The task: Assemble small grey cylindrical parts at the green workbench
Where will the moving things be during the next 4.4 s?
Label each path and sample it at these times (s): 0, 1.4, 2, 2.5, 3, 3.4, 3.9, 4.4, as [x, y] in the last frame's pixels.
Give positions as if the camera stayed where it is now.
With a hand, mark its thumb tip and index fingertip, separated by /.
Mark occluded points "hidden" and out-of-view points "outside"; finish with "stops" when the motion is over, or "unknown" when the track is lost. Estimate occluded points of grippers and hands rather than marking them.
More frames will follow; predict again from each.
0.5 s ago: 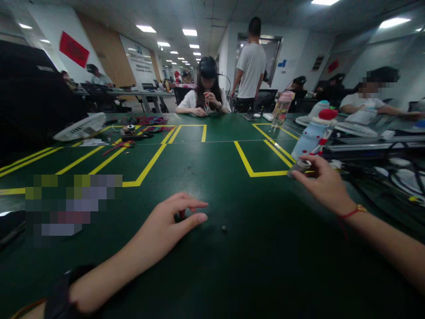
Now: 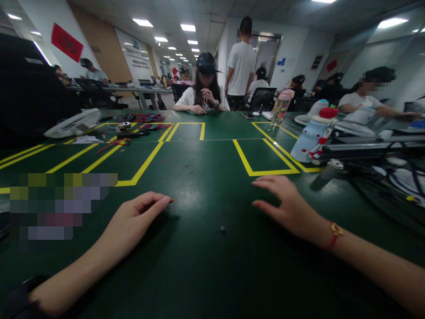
grey metal cylindrical motor: [329, 173] [329, 173] [329, 171] [270, 184] [229, 217] [235, 217] [280, 178] hidden
tiny dark metal gear: [222, 229] hidden hidden hidden [229, 212] [227, 220] [226, 230] [226, 230]
left hand: [171, 199]/[171, 203] [171, 202]/[172, 206] [172, 201]/[172, 206] [174, 202]/[174, 206] [201, 210]/[204, 204] [223, 209]/[225, 209] [203, 214]/[205, 206] [174, 202]/[175, 201]
right hand: [261, 200]/[259, 181] [332, 159]/[338, 163] [325, 169]/[334, 163] [273, 194]/[274, 173] [230, 239]/[230, 197] [236, 232]/[230, 205] [274, 186]/[280, 171] unknown

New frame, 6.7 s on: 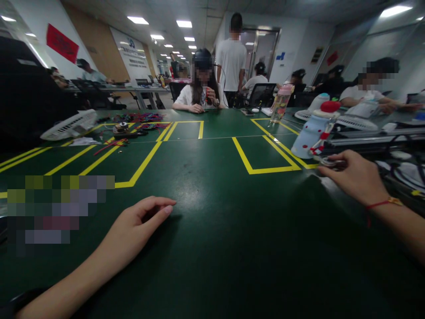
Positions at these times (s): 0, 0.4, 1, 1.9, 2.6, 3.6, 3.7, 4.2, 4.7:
grey metal cylindrical motor: [327, 166] [231, 218] [233, 220] [332, 164] hidden [330, 168] [330, 168] [330, 168] [306, 181]
tiny dark metal gear: hidden hidden [233, 213] [226, 231] hidden hidden hidden hidden hidden
left hand: [173, 207]/[174, 204] [174, 207]/[175, 205] [227, 207]/[231, 209] [174, 202]/[175, 203] [179, 206]/[180, 208] stops
right hand: [314, 169]/[324, 163] [235, 237]/[230, 218] [235, 236]/[234, 203] [323, 163]/[336, 157] [305, 158]/[300, 156] [340, 156]/[340, 158] [339, 157]/[339, 158] [338, 158]/[345, 160] unknown

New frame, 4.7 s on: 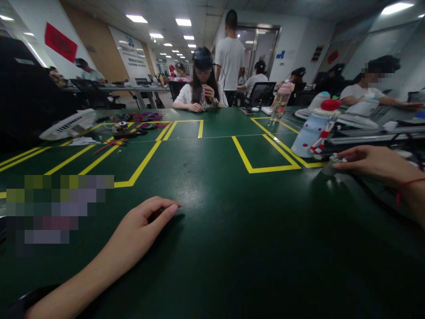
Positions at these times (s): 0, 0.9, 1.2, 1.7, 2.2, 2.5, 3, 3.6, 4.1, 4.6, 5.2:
grey metal cylindrical motor: [307, 180] [234, 219] [239, 216] [289, 171] [328, 167] [328, 167] [328, 167] [328, 167] [325, 163] [236, 213] [236, 215]
tiny dark metal gear: hidden [235, 212] [232, 218] [229, 227] [229, 227] hidden hidden hidden hidden hidden [236, 210]
left hand: [179, 206]/[180, 208] [221, 215]/[228, 211] [226, 211]/[230, 211] [211, 212]/[214, 203] [174, 197]/[175, 198] [175, 200]/[176, 202] [178, 202]/[179, 205] [178, 203]/[179, 206] [179, 204]/[180, 207] [181, 202]/[181, 204] [230, 204]/[234, 207]

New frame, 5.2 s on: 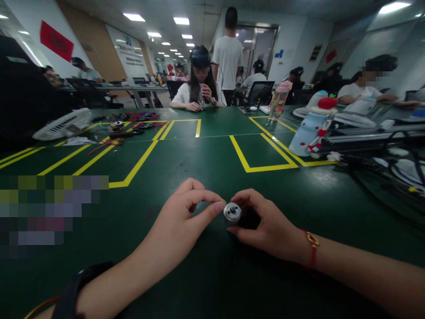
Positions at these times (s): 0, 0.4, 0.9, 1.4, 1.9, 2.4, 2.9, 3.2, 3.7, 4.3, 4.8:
grey metal cylindrical motor: [232, 215] [232, 217] [236, 217] [237, 216] [325, 163] [325, 166] [325, 166] [325, 166] [325, 166] [323, 165] [234, 214]
tiny dark metal gear: [232, 210] [233, 211] [228, 218] [224, 224] [225, 227] hidden hidden hidden hidden hidden hidden
left hand: [225, 204]/[229, 207] [230, 207]/[234, 209] [223, 216]/[226, 221] [221, 222]/[224, 223] [163, 195]/[162, 200] [166, 198]/[167, 204] [167, 200]/[166, 205] [167, 203]/[165, 206] [168, 204]/[165, 206] stops
right hand: [232, 232]/[231, 206] [233, 233]/[230, 208] [238, 231]/[229, 211] [239, 225]/[233, 204] [310, 164]/[324, 156] [246, 208]/[238, 210] [333, 152]/[332, 150] [332, 153]/[332, 150] [333, 154]/[334, 149] [322, 163]/[333, 160] [241, 219]/[234, 202]

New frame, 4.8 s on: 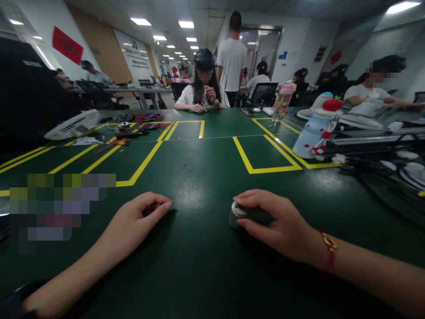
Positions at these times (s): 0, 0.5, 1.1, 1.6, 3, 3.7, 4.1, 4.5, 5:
grey metal cylindrical motor: [237, 214] [233, 222] [248, 212] [322, 165] [325, 168] [325, 168] [253, 196] [232, 221] [239, 219]
left hand: [173, 204]/[172, 206] [232, 217]/[237, 216] [223, 225]/[224, 222] [165, 195]/[163, 198] [171, 201]/[168, 205] [171, 200]/[170, 206] [172, 201]/[171, 205] [196, 207]/[198, 205] [224, 210]/[226, 210]
right hand: [244, 220]/[237, 203] [232, 243]/[228, 208] [248, 219]/[248, 199] [301, 162]/[314, 151] [328, 156]/[337, 158] [319, 165]/[332, 160] [259, 200]/[257, 187] [235, 235]/[230, 215] [238, 234]/[232, 209]

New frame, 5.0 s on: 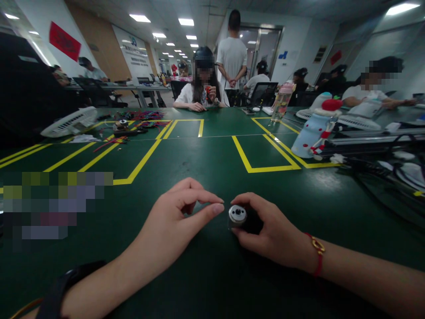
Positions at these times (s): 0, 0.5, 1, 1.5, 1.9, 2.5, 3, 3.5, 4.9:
grey metal cylindrical motor: [237, 218] [265, 184] [300, 175] [327, 168] [327, 168] [327, 168] [327, 168] [327, 168] [229, 226]
left hand: [222, 208]/[224, 208] [208, 215]/[209, 207] [165, 194]/[165, 197] [166, 197]/[166, 200] [167, 197]/[167, 201] [167, 197]/[167, 201] [168, 197]/[168, 201] [168, 198]/[168, 201] [233, 218]/[236, 219]
right hand: [236, 232]/[231, 208] [263, 192]/[267, 176] [294, 164]/[304, 156] [272, 176]/[267, 176] [330, 156]/[331, 159] [334, 156]/[336, 157] [326, 155]/[337, 157] [331, 158]/[340, 160] [229, 245]/[225, 215]

